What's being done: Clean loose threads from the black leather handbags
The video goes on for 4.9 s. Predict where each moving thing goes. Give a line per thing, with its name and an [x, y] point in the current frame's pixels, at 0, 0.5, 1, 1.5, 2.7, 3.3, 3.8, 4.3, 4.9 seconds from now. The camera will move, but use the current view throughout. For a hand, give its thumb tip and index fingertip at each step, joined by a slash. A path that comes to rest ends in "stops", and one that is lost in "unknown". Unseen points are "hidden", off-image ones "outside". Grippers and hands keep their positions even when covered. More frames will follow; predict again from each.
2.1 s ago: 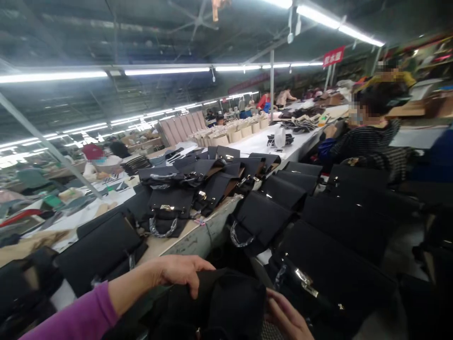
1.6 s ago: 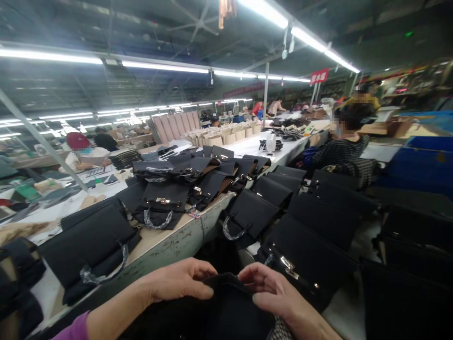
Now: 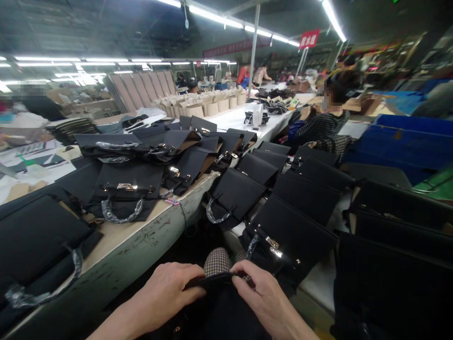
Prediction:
black leather handbag: [211, 314] [213, 311] [213, 309] [218, 310] [199, 301] [198, 291] [200, 296] [207, 306] [213, 307]
left hand: [202, 292]/[205, 290] [207, 282]/[214, 277] [207, 275]/[212, 275] [209, 286]/[214, 287] [183, 276]/[180, 280] [184, 266]/[180, 271] [187, 268]/[189, 274] [202, 270]/[205, 261] [219, 272]/[224, 270]
right hand: [237, 277]/[232, 281] [228, 275]/[219, 274] [230, 276]/[220, 272] [230, 272]/[224, 279] [221, 262]/[223, 265] [223, 255]/[228, 262] [224, 258]/[231, 264] [219, 264]/[232, 256] [231, 270]/[232, 267]

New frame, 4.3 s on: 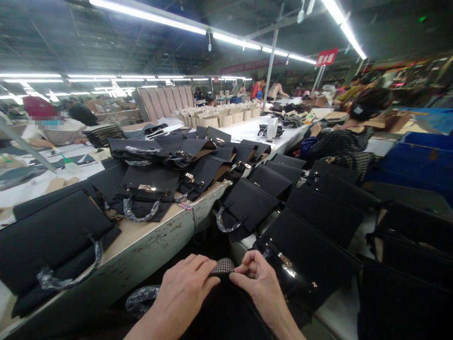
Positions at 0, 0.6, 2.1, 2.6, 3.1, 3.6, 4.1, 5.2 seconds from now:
black leather handbag: [218, 314] [224, 316] [226, 310] [229, 313] outside outside outside outside
left hand: [214, 276]/[217, 268] [231, 280]/[236, 279] [236, 268]/[238, 273] [243, 270]/[246, 275] [260, 293]/[264, 291] [225, 284]/[222, 278] [231, 290]/[224, 295] [220, 294]/[212, 302]
right hand: [231, 272]/[245, 266] [244, 281]/[244, 277] [246, 268]/[243, 274] [257, 276]/[247, 285] [272, 295]/[262, 304] [295, 307]/[286, 317] [283, 317]/[290, 317] [305, 309]/[294, 300]

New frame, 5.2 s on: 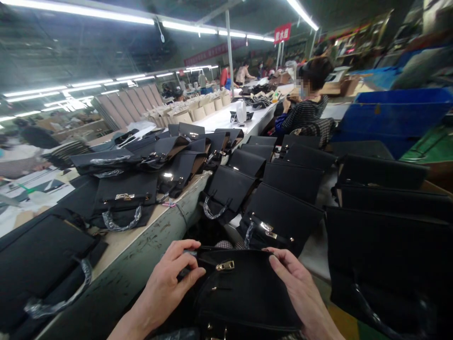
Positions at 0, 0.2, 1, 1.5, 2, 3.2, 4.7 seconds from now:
black leather handbag: [241, 295] [236, 294] [232, 280] [223, 286] [217, 291] [212, 279] [216, 282]
left hand: [200, 264]/[195, 273] [200, 266]/[195, 280] [205, 264]/[210, 266] [206, 266]/[210, 268] [201, 264]/[203, 264] [206, 245]/[205, 250] [208, 246]/[197, 237]
right hand: [271, 255]/[266, 252] [270, 254]/[264, 249] [265, 263]/[257, 251] [238, 258]/[231, 256] [215, 263]/[219, 265] [224, 246]/[226, 252] [228, 250]/[231, 258]

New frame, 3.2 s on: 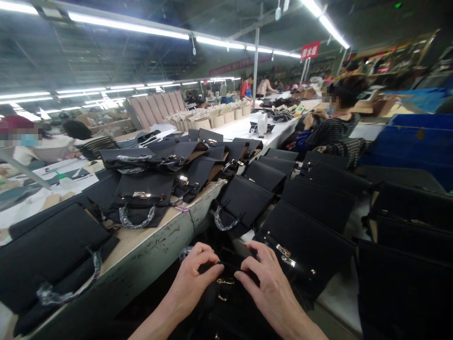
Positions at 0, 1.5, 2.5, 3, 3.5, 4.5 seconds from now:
black leather handbag: [225, 308] [230, 313] [253, 314] [254, 313] [256, 325] [268, 331]
left hand: [221, 265]/[220, 270] [224, 266]/[212, 254] [221, 274]/[204, 262] [220, 271]/[209, 262] [264, 282]/[266, 285] [260, 289]/[259, 295]
right hand: [241, 270]/[243, 278] [245, 276]/[249, 287] [279, 285]/[280, 293] [276, 282]/[270, 277] [276, 285]/[267, 281] [294, 310]/[287, 297]

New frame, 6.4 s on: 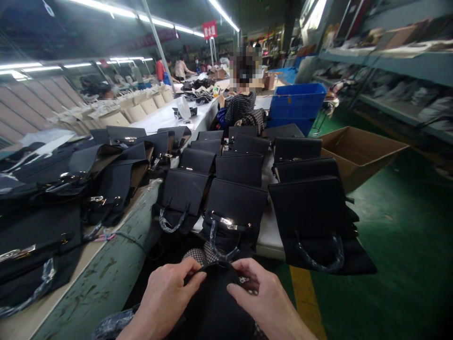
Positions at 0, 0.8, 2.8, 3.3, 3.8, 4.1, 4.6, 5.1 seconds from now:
black leather handbag: [211, 308] outside hidden hidden [190, 302] [183, 310] [182, 322] [187, 323]
left hand: [201, 271]/[200, 278] [164, 311]/[166, 311] unknown
right hand: [231, 284]/[228, 273] [204, 316]/[194, 297] unknown

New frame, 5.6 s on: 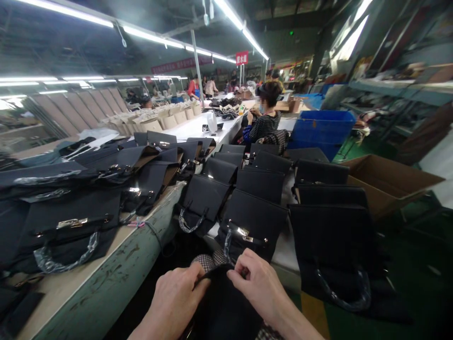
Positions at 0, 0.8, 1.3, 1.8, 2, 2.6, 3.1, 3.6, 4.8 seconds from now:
black leather handbag: [217, 309] [212, 307] [214, 311] [211, 311] [212, 310] [205, 319] [206, 321] [208, 318] [211, 314]
left hand: [204, 277]/[202, 283] [204, 272]/[200, 281] [216, 268]/[218, 267] [217, 266]/[220, 272] [219, 265]/[224, 268] [220, 268]/[223, 269] [223, 269]/[224, 268] [228, 267]/[229, 267] [229, 267]/[230, 266]
right hand: [233, 270]/[240, 281] [239, 284]/[238, 280] [238, 286]/[234, 283] [237, 290]/[228, 276] [237, 290]/[229, 276] [245, 302]/[231, 273] [245, 309]/[231, 275] [239, 289]/[236, 287] [241, 280]/[241, 285]

